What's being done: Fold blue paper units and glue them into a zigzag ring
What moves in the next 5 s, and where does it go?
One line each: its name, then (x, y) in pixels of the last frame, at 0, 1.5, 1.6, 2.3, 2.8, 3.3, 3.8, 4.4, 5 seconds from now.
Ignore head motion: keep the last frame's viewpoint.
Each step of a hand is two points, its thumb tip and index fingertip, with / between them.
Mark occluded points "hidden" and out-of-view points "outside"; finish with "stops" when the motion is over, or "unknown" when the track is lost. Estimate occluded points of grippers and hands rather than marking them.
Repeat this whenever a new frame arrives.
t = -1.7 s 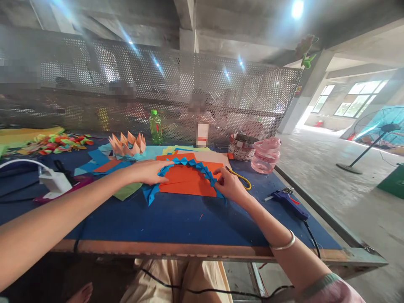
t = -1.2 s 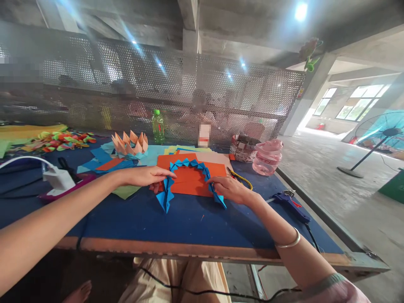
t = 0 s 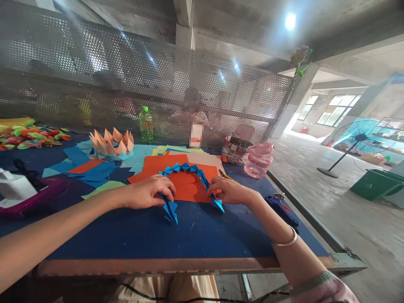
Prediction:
dark blue hot glue gun: (282, 209) (282, 209) (282, 209) (282, 209) (279, 204) (277, 203) (231, 195) (218, 209) (214, 212)
left hand: (164, 202)/(171, 207) (182, 191)/(187, 192) (182, 191)/(187, 192) (180, 196)/(189, 192) (181, 195)/(189, 193) (181, 194)/(191, 189) (182, 196)/(191, 192) (183, 198)/(190, 195) (183, 197)/(190, 197)
right hand: (221, 195)/(208, 198) (212, 192)/(206, 186) (213, 193)/(206, 184) (227, 191)/(224, 177) (280, 208)/(282, 204) (278, 207)/(281, 202) (231, 206)/(232, 195) (219, 219)/(221, 222) (218, 224)/(212, 216)

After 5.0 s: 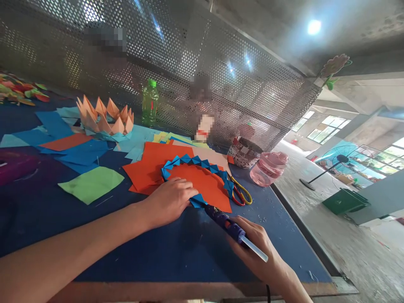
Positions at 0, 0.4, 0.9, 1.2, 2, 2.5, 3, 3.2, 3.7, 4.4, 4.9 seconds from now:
blue zigzag paper chain: (196, 162) (196, 163) (195, 163) (195, 162) (195, 162) (196, 162) (196, 161) (196, 161) (197, 162) (188, 166) (189, 167)
dark blue hot glue gun: (227, 224) (224, 224) (225, 225) (227, 225) (237, 229) (285, 210) hidden hidden hidden (288, 218) (288, 218)
left hand: (190, 200)/(197, 200) (188, 199)/(195, 200) (189, 200)/(194, 201) (189, 199)/(194, 201) (189, 196)/(194, 197) (188, 195)/(196, 197) (188, 194)/(196, 195) (186, 195)/(198, 194) (184, 200)/(201, 195) (186, 195)/(192, 193) (185, 196)/(194, 193)
right hand: (231, 239)/(225, 229) (230, 238)/(223, 226) (231, 240)/(222, 227) (232, 241)/(225, 230) (245, 243)/(237, 234) (279, 214)/(284, 210) (257, 196)/(249, 186) (242, 185)/(228, 178) (233, 183)/(222, 183) (218, 191)/(212, 188) (213, 196)/(211, 198)

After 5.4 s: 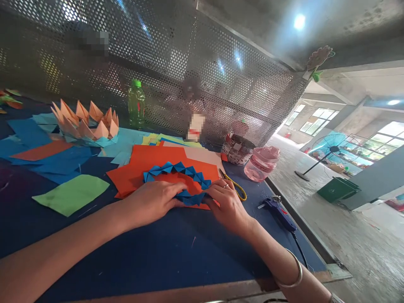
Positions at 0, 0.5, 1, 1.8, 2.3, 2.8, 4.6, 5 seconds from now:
right hand: (205, 197)/(201, 198) (206, 197)/(200, 188) (201, 197)/(199, 195) (199, 200)/(195, 197) (199, 202)/(195, 200) (201, 201)/(194, 202) (197, 207)/(197, 201) (194, 212)/(195, 205)

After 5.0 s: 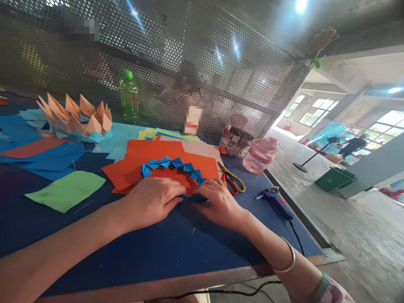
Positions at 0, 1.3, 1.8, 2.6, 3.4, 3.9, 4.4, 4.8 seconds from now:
blue zigzag paper chain: (174, 164) (174, 165) (175, 169) (179, 173) stops
left hand: (182, 197)/(181, 201) (184, 200)/(183, 204) (184, 201)/(187, 199) (189, 202)/(189, 205) stops
right hand: (192, 205)/(194, 198) (193, 207)/(196, 203) (192, 206)/(200, 207) (194, 210)/(196, 204) (195, 209)/(197, 205) (196, 209)/(195, 205) stops

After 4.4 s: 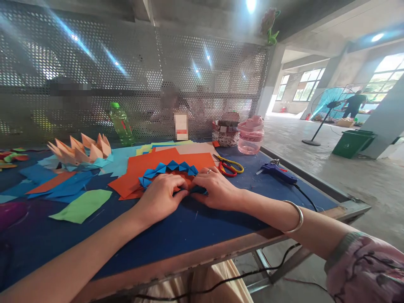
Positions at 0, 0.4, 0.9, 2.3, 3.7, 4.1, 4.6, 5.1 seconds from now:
left hand: (187, 190)/(186, 193) (186, 193)/(187, 194) (187, 191)/(187, 194) (188, 195)/(186, 200) (186, 194)/(187, 198) (189, 199)/(189, 197) (156, 159)/(146, 162) (169, 170)/(162, 167)
right hand: (194, 196)/(193, 191) (195, 196)/(192, 193) (194, 195)/(193, 192) (194, 198)/(194, 195) (193, 204)/(196, 195) (201, 168)/(199, 169) (197, 162)/(201, 169) (185, 175)/(189, 172)

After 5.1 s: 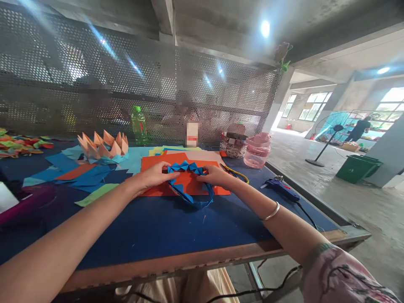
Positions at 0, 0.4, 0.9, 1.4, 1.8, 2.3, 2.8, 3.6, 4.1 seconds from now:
left hand: (182, 173)/(175, 169) (188, 178)/(178, 165) (178, 183)/(181, 170) (175, 183)/(178, 163) (181, 182)/(181, 175) (175, 201)/(186, 195) (181, 192)/(180, 195) (183, 181)/(181, 188) (179, 183)/(184, 182)
right hand: (195, 179)/(198, 177) (202, 179)/(201, 177) (204, 177)/(203, 174) (202, 173)/(207, 176) (206, 190)/(200, 179) (207, 209)/(201, 200) (201, 190)/(212, 189) (204, 186)/(204, 187) (203, 186)/(202, 186)

